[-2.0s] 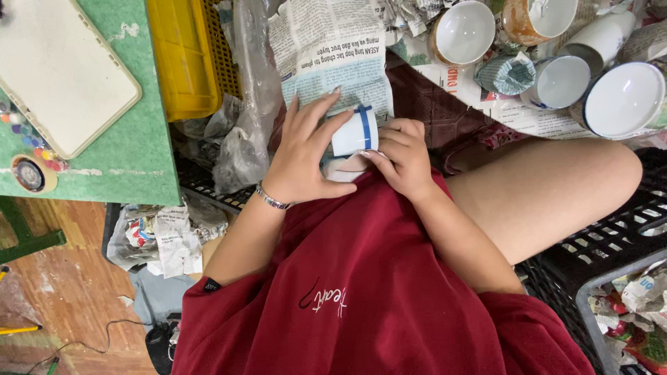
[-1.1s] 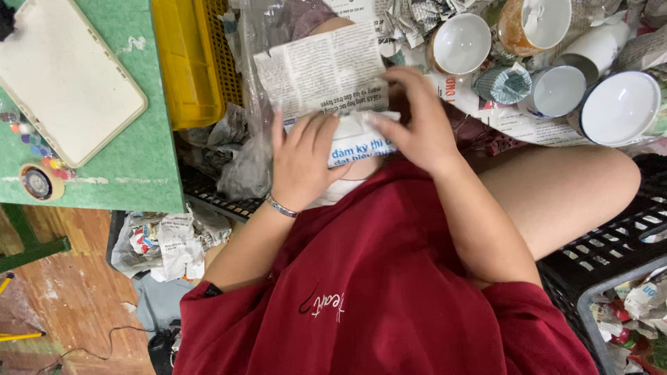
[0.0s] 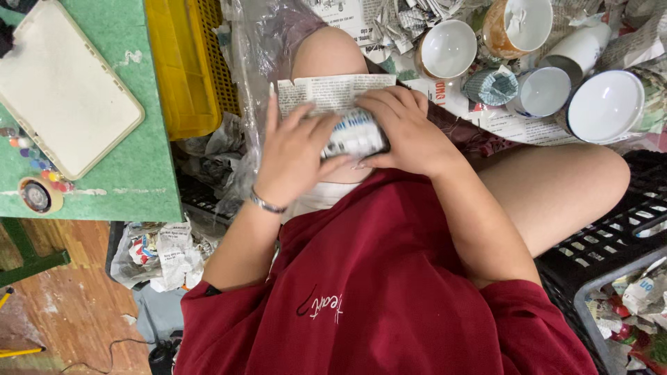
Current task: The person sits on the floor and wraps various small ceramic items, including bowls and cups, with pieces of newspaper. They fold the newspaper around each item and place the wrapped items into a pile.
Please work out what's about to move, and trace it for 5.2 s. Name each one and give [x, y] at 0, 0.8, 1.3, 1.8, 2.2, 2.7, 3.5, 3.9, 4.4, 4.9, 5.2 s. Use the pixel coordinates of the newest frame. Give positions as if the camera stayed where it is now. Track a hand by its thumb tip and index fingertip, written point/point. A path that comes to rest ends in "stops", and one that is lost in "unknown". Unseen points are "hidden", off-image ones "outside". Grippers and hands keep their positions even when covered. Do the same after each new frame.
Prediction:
white cup with blue stripe: [352, 136] [357, 132] [426, 134] [419, 143] [424, 134] [428, 125] [429, 131] [428, 140] [435, 147] [423, 155] [419, 150]
newspaper sheet with blue headline: [342, 112] [357, 132] [432, 135] [421, 144] [425, 134] [432, 122] [433, 129] [430, 139] [434, 151] [414, 166] [410, 162]
left hand: [350, 159]/[336, 117] [335, 145]/[343, 101] [418, 162]/[418, 109] [426, 173]/[432, 125] [431, 161]/[430, 120] [430, 151]/[422, 103] [428, 140]/[430, 104] [434, 167]/[436, 119] [434, 176]/[440, 131] [422, 183]/[436, 140] [424, 171]/[432, 147]
right hand: [365, 165]/[356, 108] [361, 155]/[363, 111] [493, 116]/[455, 122] [425, 162]/[439, 145] [431, 150]/[444, 145] [444, 136]/[473, 121] [418, 136]/[439, 130] [417, 159]/[431, 150] [459, 151]/[462, 145] [440, 155]/[444, 151] [427, 162]/[436, 153]

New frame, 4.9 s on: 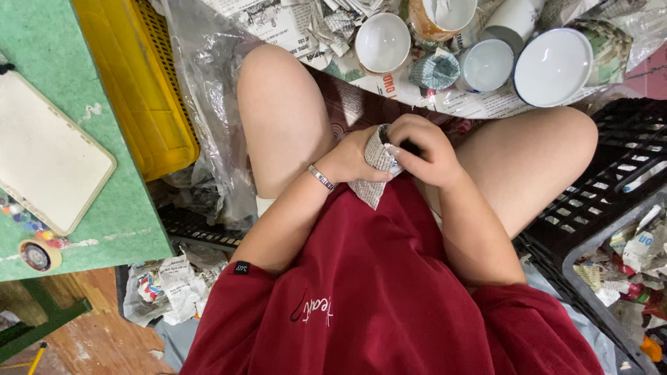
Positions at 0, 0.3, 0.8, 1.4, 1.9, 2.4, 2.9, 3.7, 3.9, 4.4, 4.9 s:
white cup with blue stripe: [381, 152] [378, 148] [379, 160] [350, 149] [296, 171] [300, 169] [304, 166] hidden hidden hidden [319, 145]
newspaper sheet with blue headline: [375, 165] [372, 160] [373, 171] [350, 147] [296, 171] [300, 169] [304, 166] [295, 158] [291, 159] [280, 164] [319, 145]
left hand: [389, 178]/[395, 133] [388, 166]/[392, 141] [382, 169]/[394, 152] [321, 208]/[276, 137] [310, 186]/[290, 145] [326, 181]/[295, 140] [320, 197]/[288, 131] [311, 154]/[307, 138] [313, 158]/[309, 140] [227, 145]/[253, 111] [317, 171]/[281, 126]
right hand: [393, 151]/[396, 146] [386, 159]/[394, 147] [387, 177]/[380, 135] [360, 100]/[339, 108] [310, 123]/[300, 115] [312, 183]/[299, 157] [311, 173]/[302, 155] [297, 209]/[273, 178] [288, 206]/[267, 173] [284, 173]/[269, 145] [332, 121]/[317, 115]

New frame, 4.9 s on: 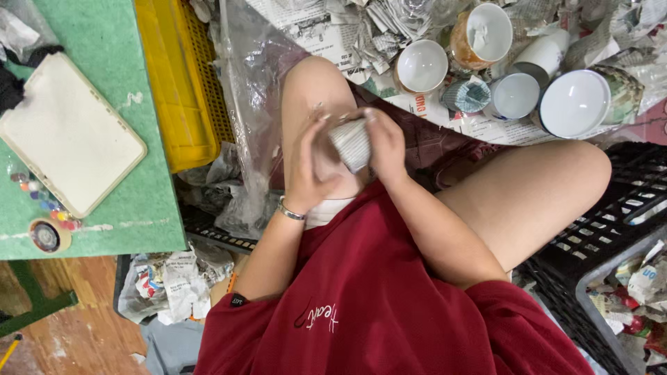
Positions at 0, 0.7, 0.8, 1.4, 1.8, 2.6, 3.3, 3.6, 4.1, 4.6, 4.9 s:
white cup with blue stripe: [352, 143] [403, 159] [410, 164] [556, 66] [411, 133] [387, 130] [388, 129] [391, 129] [396, 134] [411, 142] [415, 148]
newspaper sheet with blue headline: [352, 143] [403, 159] [410, 164] [556, 66] [411, 133] [387, 130] [388, 129] [391, 129] [396, 134] [411, 142] [415, 148]
crumpled newspaper scrap: hidden hidden hidden outside outside [544, 1] [569, 21] outside hidden hidden hidden
left hand: [348, 166]/[320, 119] [412, 177]/[416, 129] [413, 181]/[425, 135] [394, 150]/[392, 106] [411, 153]/[415, 99] [373, 118]/[400, 98] [375, 118]/[401, 98] [379, 118]/[405, 97] [394, 124]/[409, 102] [409, 143]/[407, 103] [417, 154]/[413, 97]
right hand: [369, 121]/[354, 114] [428, 135]/[409, 130] [425, 155]/[415, 133] [585, 67]/[585, 48] [413, 147]/[427, 100] [543, 22]/[551, 9] [606, 7]/outside outside outside [415, 147]/[424, 101] [421, 155]/[424, 104]

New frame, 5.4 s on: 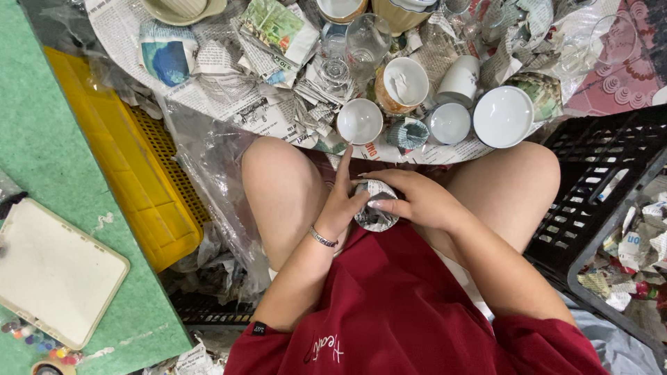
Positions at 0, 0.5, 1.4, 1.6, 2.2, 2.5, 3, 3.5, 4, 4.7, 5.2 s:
white cup with blue stripe: [375, 204] [379, 198] [442, 59] stops
newspaper sheet with blue headline: [375, 204] [379, 198] [442, 59] stops
small clear glass: [455, 5] [455, 5] [455, 5] [455, 5] outside outside outside [382, 197] [386, 202] [380, 202] [377, 184]
small newspaper wrapper: hidden hidden hidden hidden hidden hidden outside [384, 192] [398, 196] [424, 184] hidden
left hand: [369, 194]/[350, 148] [365, 201]/[351, 151] [372, 195]/[385, 170] [376, 200]/[387, 175] [379, 205]/[389, 178] [379, 205]/[388, 178] [379, 204]/[388, 179] [378, 208]/[376, 173] [389, 213]/[380, 174] [389, 205]/[380, 176] [347, 183]/[351, 169]
right hand: [375, 207]/[366, 175] [383, 187]/[367, 170] [450, 38]/[458, 30] [447, 37]/[460, 42] [434, 30]/outside [453, 18]/outside [521, 7]/outside [392, 183]/[398, 152] [408, 187]/[406, 182] [470, 174]/[470, 176] [643, 204]/[644, 210]

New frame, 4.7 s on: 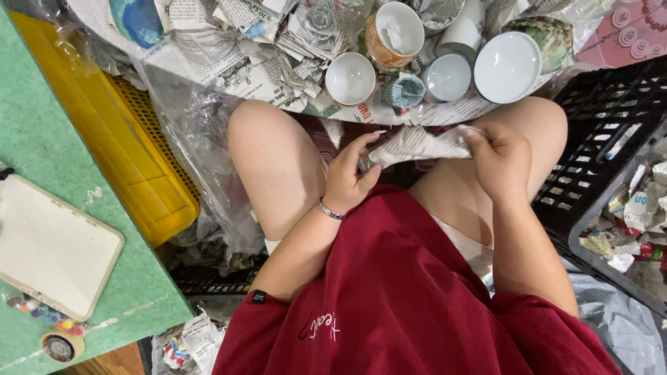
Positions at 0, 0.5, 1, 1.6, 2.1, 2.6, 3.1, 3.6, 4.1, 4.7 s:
small clear glass: [370, 161] [368, 144] [360, 138] [367, 151] outside outside outside outside outside hidden
newspaper sheet with green picture: [255, 10] [255, 10] [255, 10] [255, 10] [255, 10] [255, 10] [255, 10] outside [352, 108] [388, 140]
left hand: [381, 166]/[372, 135] [338, 144]/[342, 129] [323, 138]/[335, 126] [322, 144]/[351, 124] [347, 143]/[368, 130] [351, 145]/[369, 133] [359, 147]/[372, 133] [350, 146]/[364, 134] [341, 144]/[327, 118] [391, 171]/[366, 124]
right hand: [470, 135]/[469, 137] [656, 167]/[657, 173] [640, 181]/[655, 187] [385, 166]/[376, 128] outside outside [313, 63]/[306, 34] outside [398, 119]/[404, 116] [420, 123]/[423, 137]

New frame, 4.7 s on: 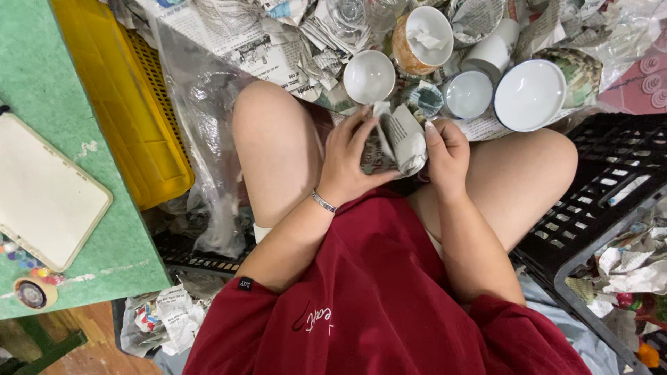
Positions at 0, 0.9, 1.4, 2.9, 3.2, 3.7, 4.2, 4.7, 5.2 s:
newspaper sheet with green picture: [394, 141] [359, 169] [354, 165] [277, 153] [280, 158] [275, 159] [268, 149] [267, 164] [273, 163]
small orange bowl with white inside: [369, 77] [369, 77] [369, 77] [369, 77] [369, 77] [354, 96] [297, 199] [289, 165] [286, 167]
left hand: [391, 172]/[374, 120] [359, 138]/[359, 130] [332, 123]/[337, 116] [296, 192]/[283, 165] [314, 196]/[298, 158] [313, 190]/[300, 160] [323, 202]/[303, 162] [314, 216]/[295, 207] [305, 188]/[249, 148]
right hand: [429, 128]/[429, 143] [374, 185]/[366, 146] [373, 159]/[363, 145] [325, 128]/[319, 128] [351, 128]/[356, 101] [356, 123]/[358, 113] [325, 220]/[320, 210] [316, 189]/[300, 182] [328, 159]/[347, 105]

